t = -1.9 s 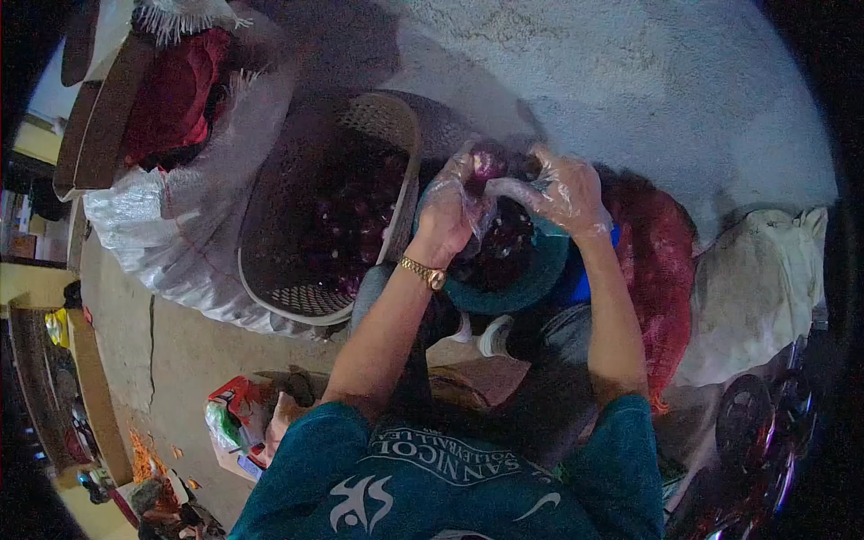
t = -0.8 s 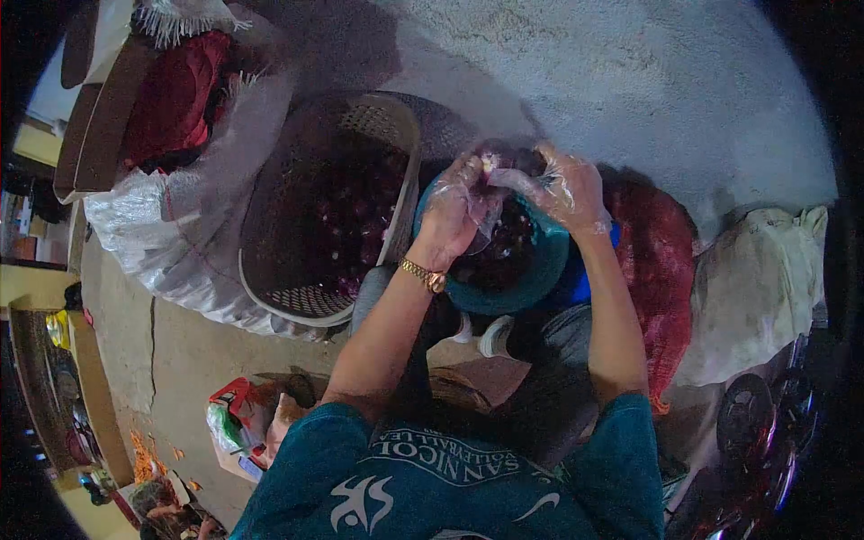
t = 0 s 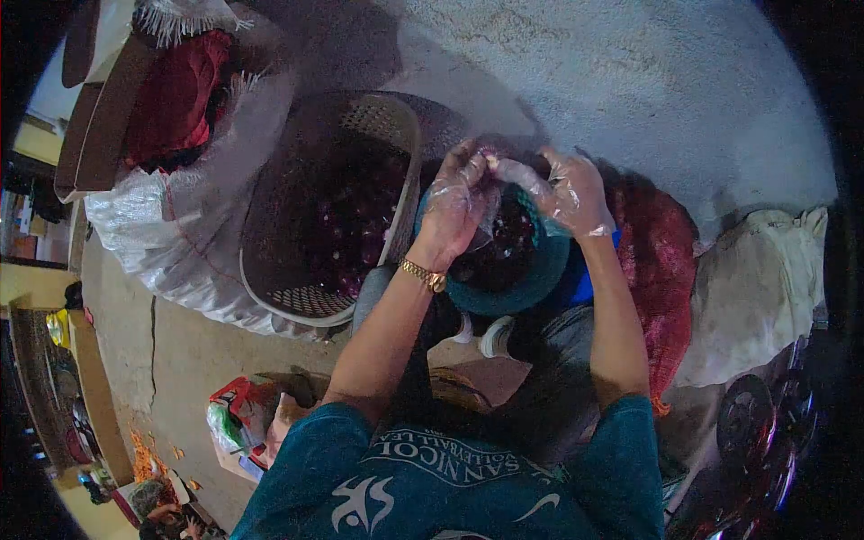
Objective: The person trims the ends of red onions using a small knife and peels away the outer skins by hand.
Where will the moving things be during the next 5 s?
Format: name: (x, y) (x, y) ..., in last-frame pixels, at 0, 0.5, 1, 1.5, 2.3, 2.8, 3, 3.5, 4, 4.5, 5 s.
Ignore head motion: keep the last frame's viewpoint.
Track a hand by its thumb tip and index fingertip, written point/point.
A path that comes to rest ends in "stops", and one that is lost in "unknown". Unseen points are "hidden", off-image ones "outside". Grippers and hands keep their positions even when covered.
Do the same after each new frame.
dark purple onion: (490, 159) (492, 158) (490, 154) (468, 167) hidden hidden hidden hidden hidden hidden hidden
red utility knife: hidden hidden hidden (556, 163) (549, 180) (545, 192) (540, 196) (518, 188) (514, 185) stops
left hand: (478, 158)/(481, 140) (486, 160)/(485, 140) (478, 157)/(478, 138) (443, 143)/(471, 151) (377, 158)/(412, 150) (538, 208)/(546, 207) (537, 215)/(546, 211) (520, 189)/(525, 190) (518, 191)/(521, 191) (515, 189)/(519, 189) (512, 187)/(516, 187)
right hand: (517, 180)/(539, 167) (516, 175)/(538, 153) (511, 194)/(527, 178) (540, 168)/(552, 157) (526, 199)/(533, 189) (554, 169)/(549, 160) (579, 197)/(588, 175) (626, 398)/(626, 389) (648, 403)/(652, 388) (636, 391)/(649, 381) (624, 371)/(640, 363)

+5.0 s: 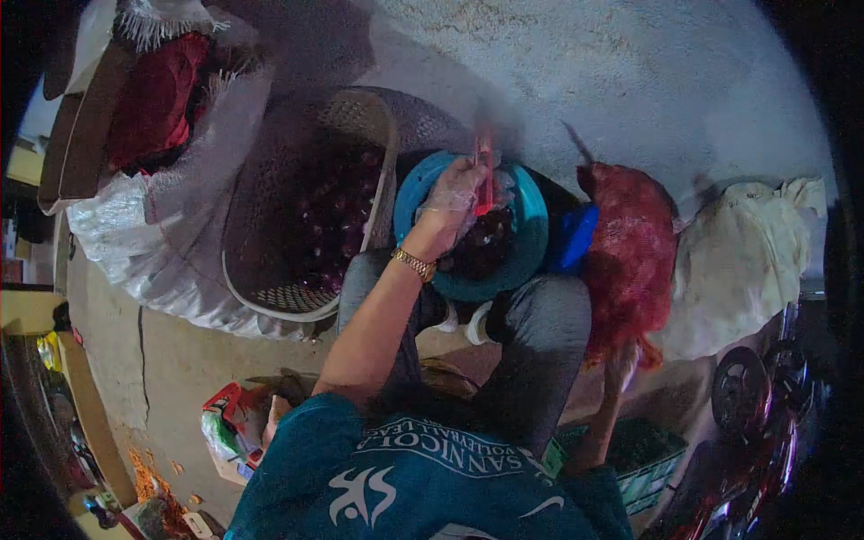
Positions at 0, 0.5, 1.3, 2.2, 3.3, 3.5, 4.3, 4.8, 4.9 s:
red utility knife: (483, 162) (483, 161) (485, 159) (487, 159) (518, 160) (522, 159) (534, 150) (525, 153) (525, 153)
pinkish red onion: hidden hidden hidden hidden (496, 177) (496, 175) (481, 159) (471, 157) (469, 155)
left hand: (485, 167)/(490, 168) (485, 168)/(488, 167) (487, 168)/(490, 168) (490, 169)/(493, 168) (510, 188)/(509, 165) (514, 193)/(516, 164) (507, 180)/(489, 144) (458, 141)/(474, 132) (467, 150)/(469, 135)
right hand: (612, 347)/(627, 338) (617, 328)/(625, 323) (622, 325)/(628, 321) (640, 414)/(655, 407) (523, 163)/(517, 153) (534, 161)/(522, 156) (513, 162)/(516, 152) (494, 167)/(505, 150) (496, 170)/(503, 148)

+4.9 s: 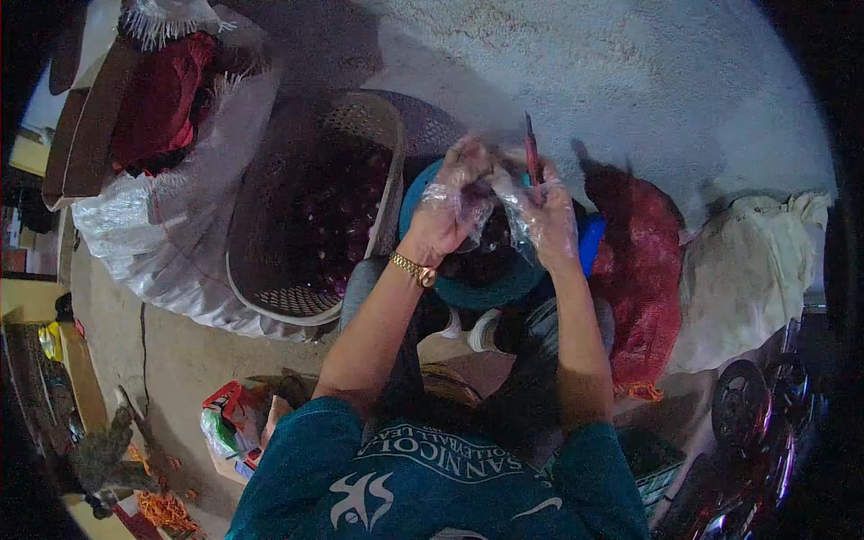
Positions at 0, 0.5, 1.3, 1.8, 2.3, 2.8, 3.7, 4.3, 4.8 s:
red utility knife: (533, 165) (530, 160) (529, 164) (536, 165) (549, 165) (557, 167) (542, 166) (529, 174) (535, 196)
pinkish red onion: (477, 165) (485, 163) (498, 183) (510, 183) (521, 182) (530, 180) (472, 166) (484, 177) (460, 162)
left hand: (475, 160)/(477, 143) (501, 189)/(481, 135) (479, 186)/(484, 169) (477, 182)/(487, 178) (491, 185)/(495, 178) (505, 194)/(493, 156) (464, 154)/(482, 153) (468, 147)/(457, 143) (438, 141)/(450, 135)
right hand: (503, 181)/(512, 159) (509, 175)/(514, 158) (505, 167)/(498, 169) (522, 170)/(512, 174) (530, 159)/(521, 169) (542, 160)/(531, 165) (529, 160)/(518, 161) (510, 169)/(516, 154) (523, 179)/(520, 175)

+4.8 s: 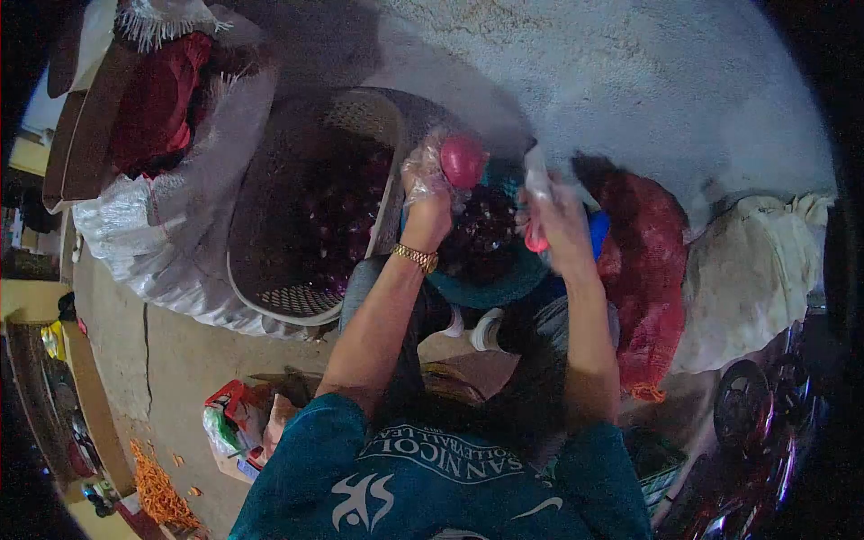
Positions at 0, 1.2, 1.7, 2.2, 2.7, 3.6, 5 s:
red utility knife: (537, 196) (491, 194) (501, 187) (512, 186) (511, 186) (509, 187) (506, 190)
pinkish red onion: (462, 161) (454, 157) (465, 155) (476, 151) (473, 151) (475, 154) (472, 159)
left hand: (438, 140)/(451, 134) (420, 131)/(440, 135) (429, 129)/(453, 138) (478, 147)/(467, 137) (497, 176)/(476, 132) (502, 170)/(478, 138) (487, 156)/(479, 148)
right hand: (526, 178)/(522, 174) (484, 226)/(507, 172) (500, 222)/(520, 165) (510, 226)/(528, 172) (508, 225)/(525, 171) (510, 231)/(526, 175) (504, 238)/(518, 175)

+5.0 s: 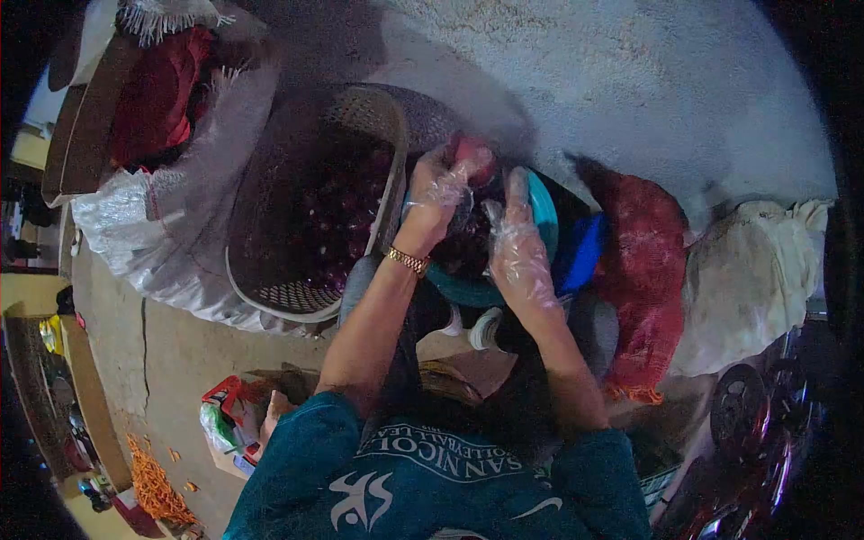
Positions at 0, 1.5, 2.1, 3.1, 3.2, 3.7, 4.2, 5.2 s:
red utility knife: (508, 189) (533, 177) (536, 176) (558, 174) (539, 172) (569, 171) (559, 187) (525, 194)
pinkish red onion: (474, 158) (500, 191) (499, 191) (494, 169) (491, 173) (512, 177) (471, 154) (473, 145)
left hand: (489, 155)/(482, 147) (488, 171)/(485, 155) (480, 155)/(490, 161) (512, 187)/(498, 148) (511, 191)/(496, 147) (526, 201)/(517, 158) (494, 171)/(473, 122) (487, 161)/(465, 123)
right hand: (505, 237)/(520, 174) (521, 164)/(506, 166) (513, 176)/(501, 180) (540, 166)/(529, 181) (507, 178)/(518, 169) (550, 162)/(546, 185) (574, 180)/(560, 169) (517, 217)/(533, 188)

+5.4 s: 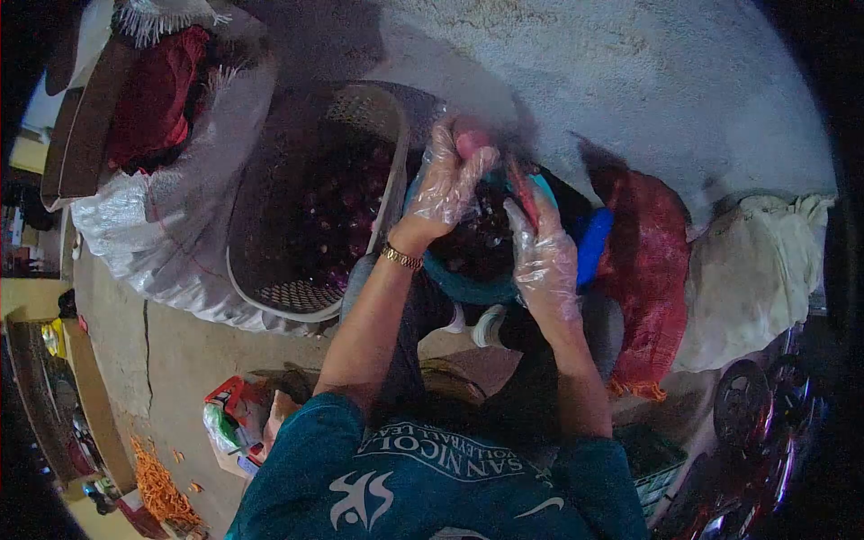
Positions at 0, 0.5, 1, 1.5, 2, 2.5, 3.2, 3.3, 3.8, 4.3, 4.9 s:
red utility knife: (522, 189) (516, 189) (514, 188) (522, 189) (521, 191) (513, 194) (535, 189) (528, 186) (550, 155) (556, 159) (541, 172)
pinkish red onion: (473, 140) (472, 141) (471, 142) (486, 147) (485, 148) (478, 147) (472, 143) (468, 143) (484, 162) (467, 155) (463, 150)
right hand: (516, 214)/(532, 185) (510, 222)/(532, 182) (515, 229)/(530, 180) (514, 233)/(535, 184) (514, 240)/(528, 192) (511, 241)/(527, 197) (525, 216)/(536, 192) (526, 205)/(535, 192) (535, 161)/(528, 173) (548, 163)/(537, 197) (552, 164)/(538, 160)

